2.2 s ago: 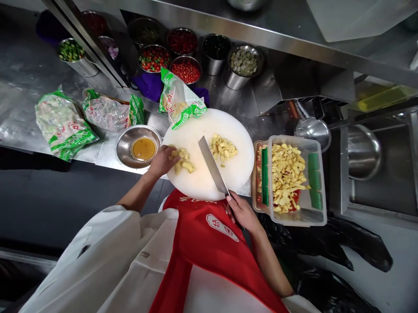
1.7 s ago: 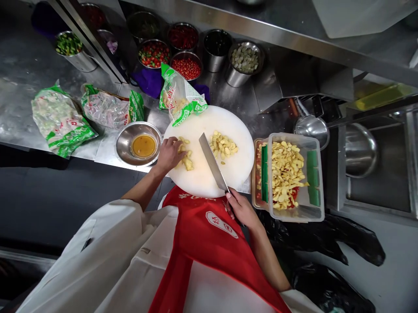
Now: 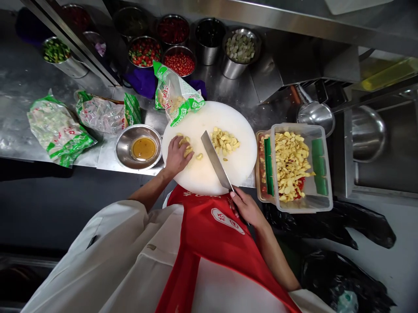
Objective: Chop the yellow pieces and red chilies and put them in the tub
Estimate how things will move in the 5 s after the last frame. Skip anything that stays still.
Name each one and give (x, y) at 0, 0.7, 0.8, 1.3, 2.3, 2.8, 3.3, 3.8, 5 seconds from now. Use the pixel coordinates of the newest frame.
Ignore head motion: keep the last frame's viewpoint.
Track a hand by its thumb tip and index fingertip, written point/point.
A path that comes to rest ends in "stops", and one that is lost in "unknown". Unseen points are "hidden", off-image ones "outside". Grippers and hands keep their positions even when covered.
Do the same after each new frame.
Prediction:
steel cleaver with black handle: (217, 163) (214, 162) (212, 161) (211, 158) (211, 155) (203, 143) (203, 146) (202, 144) (213, 148)
yellow ginger chunks: (187, 150) (196, 156) (196, 156) (199, 156) stops
left hand: (193, 154)/(190, 145) (201, 166)/(199, 151) (202, 165)/(199, 151) (199, 154)/(200, 150) (202, 152)/(201, 150) (202, 152)/(201, 150) (201, 152)/(202, 152) (200, 151)/(201, 152) (201, 149)/(203, 146)
right hand: (231, 192)/(224, 191) (227, 192)/(221, 186) (224, 191)/(219, 184) (225, 186)/(219, 182) (223, 178)/(219, 174) (217, 170)/(213, 168) (219, 174)/(215, 171) (217, 170)/(213, 168) (230, 176)/(224, 172)

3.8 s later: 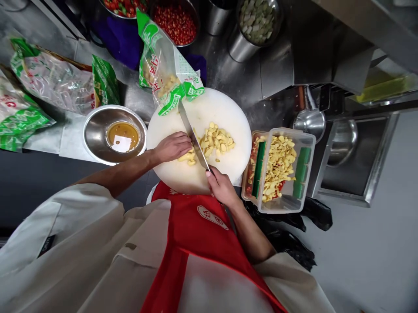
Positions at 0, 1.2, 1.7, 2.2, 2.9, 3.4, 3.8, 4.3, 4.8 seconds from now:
steel cleaver with black handle: (195, 142) (207, 149) (204, 146) (206, 151) (203, 151) (201, 152) (202, 153) (201, 149) (209, 158)
right hand: (208, 175)/(203, 169) (221, 184)/(215, 176) (217, 180)/(212, 173) (219, 182)/(212, 176) (215, 181)/(210, 176) (215, 183)/(210, 178) (216, 181)/(211, 175) (219, 175)/(213, 176) (230, 185)/(221, 177)

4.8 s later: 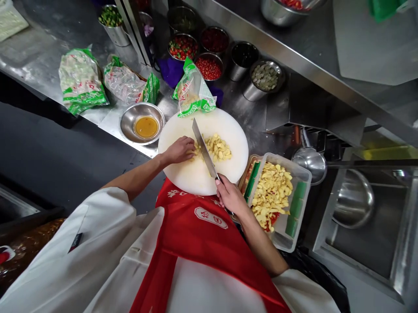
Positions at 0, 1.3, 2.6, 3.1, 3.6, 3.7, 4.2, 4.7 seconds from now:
steel cleaver with black handle: (206, 154) (198, 153) (200, 157) (194, 146) (198, 147) (196, 149) (196, 153) (192, 145)
right hand: (217, 180)/(212, 176) (204, 176)/(208, 186) (206, 178)/(203, 180) (204, 173)/(201, 175) (206, 170)/(204, 174) (208, 175)/(205, 178) (205, 174)/(202, 177) (202, 169)/(202, 177)

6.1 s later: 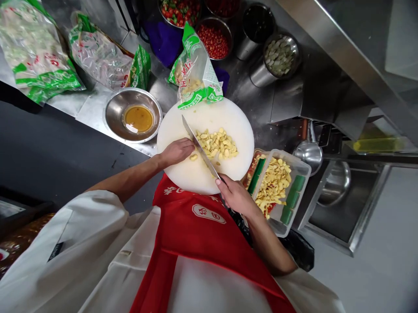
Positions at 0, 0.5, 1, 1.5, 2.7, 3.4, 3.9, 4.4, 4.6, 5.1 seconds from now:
steel cleaver with black handle: (202, 151) (202, 152) (198, 144) (196, 142) (208, 142) (199, 158) (198, 157) (201, 163) (199, 158) (234, 153)
left hand: (194, 151)/(195, 152) (194, 152)/(194, 153) (192, 151)/(193, 152) (192, 151)/(193, 153) (194, 157)/(194, 155) (194, 163)/(196, 162) (194, 162)/(196, 162) (192, 162)/(195, 162) (192, 162)/(194, 162) (220, 162)/(219, 158)
right hand: (214, 177)/(209, 176) (220, 182)/(215, 184) (212, 171)/(208, 175) (210, 167)/(209, 175) (222, 172)/(223, 181) (217, 187)/(212, 183) (216, 186)/(211, 185) (216, 187)/(211, 189) (216, 184)/(211, 187) (230, 197)/(231, 185)

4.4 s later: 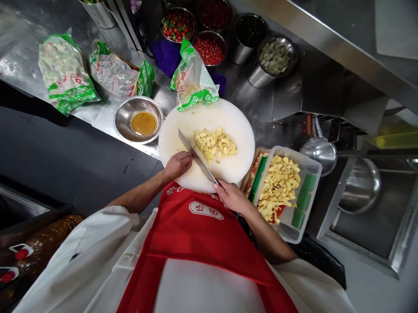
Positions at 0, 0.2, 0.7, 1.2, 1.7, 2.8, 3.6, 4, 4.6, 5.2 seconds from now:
steel cleaver with black handle: (199, 160) (196, 155) (227, 147) (235, 159) (241, 163) (218, 179) (202, 173) (239, 164) (239, 166) (215, 165)
pile of yellow ginger slices: (216, 144) (216, 144) (216, 144) (216, 144) (216, 146) (216, 141) (219, 143) (209, 142) (206, 145) (212, 141)
left hand: (191, 160)/(194, 160) (191, 160)/(194, 160) (216, 158)/(215, 154) (235, 153)/(232, 131) (215, 140)/(212, 123) (211, 123)/(206, 110) (219, 152)/(224, 137) (193, 109)/(190, 107) (202, 137)/(199, 126) (214, 146)/(212, 135)
right hand: (213, 183)/(210, 186) (213, 180)/(209, 183) (225, 191)/(227, 180) (230, 202)/(232, 191) (233, 216)/(234, 188) (228, 221)/(220, 201) (218, 207)/(205, 190) (235, 206)/(238, 185) (239, 209)/(235, 190) (209, 194)/(211, 190)

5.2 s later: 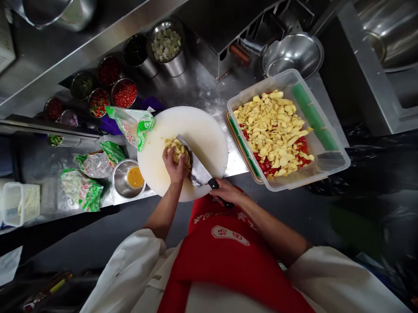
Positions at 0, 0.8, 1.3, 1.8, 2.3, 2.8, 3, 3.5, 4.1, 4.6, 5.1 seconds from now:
steel cleaver with black handle: (197, 166) (286, 143) (311, 184) outside (247, 162) (214, 165) (204, 168) (206, 173) (196, 160) outside (275, 135)
pile of yellow ginger slices: (178, 152) (284, 108) (273, 115) (277, 130) stops
small yellow ginger scraps: hidden (175, 141) (175, 141) (175, 141) (173, 150) (181, 163) (180, 163) (181, 167) (188, 148) (287, 163) hidden
left hand: (181, 154)/(175, 147) (283, 107)/(278, 88) (286, 118)/(282, 104) (299, 175)/(309, 177) (174, 140)/(169, 131) (179, 171)/(184, 169) (168, 146)/(172, 146) (181, 168)/(185, 160) (192, 146)/(192, 141) (304, 163)/(300, 165) (143, 119)/(150, 118)
right hand: (210, 193)/(211, 189) (274, 183)/(277, 174) (315, 239)/(312, 229) (377, 275)/(384, 276) (250, 209)/(257, 203) (215, 203)/(223, 198) (203, 206)/(210, 200) (203, 210)/(210, 204) (193, 204)/(196, 195) (356, 218)/(379, 217) (265, 190)/(272, 184)

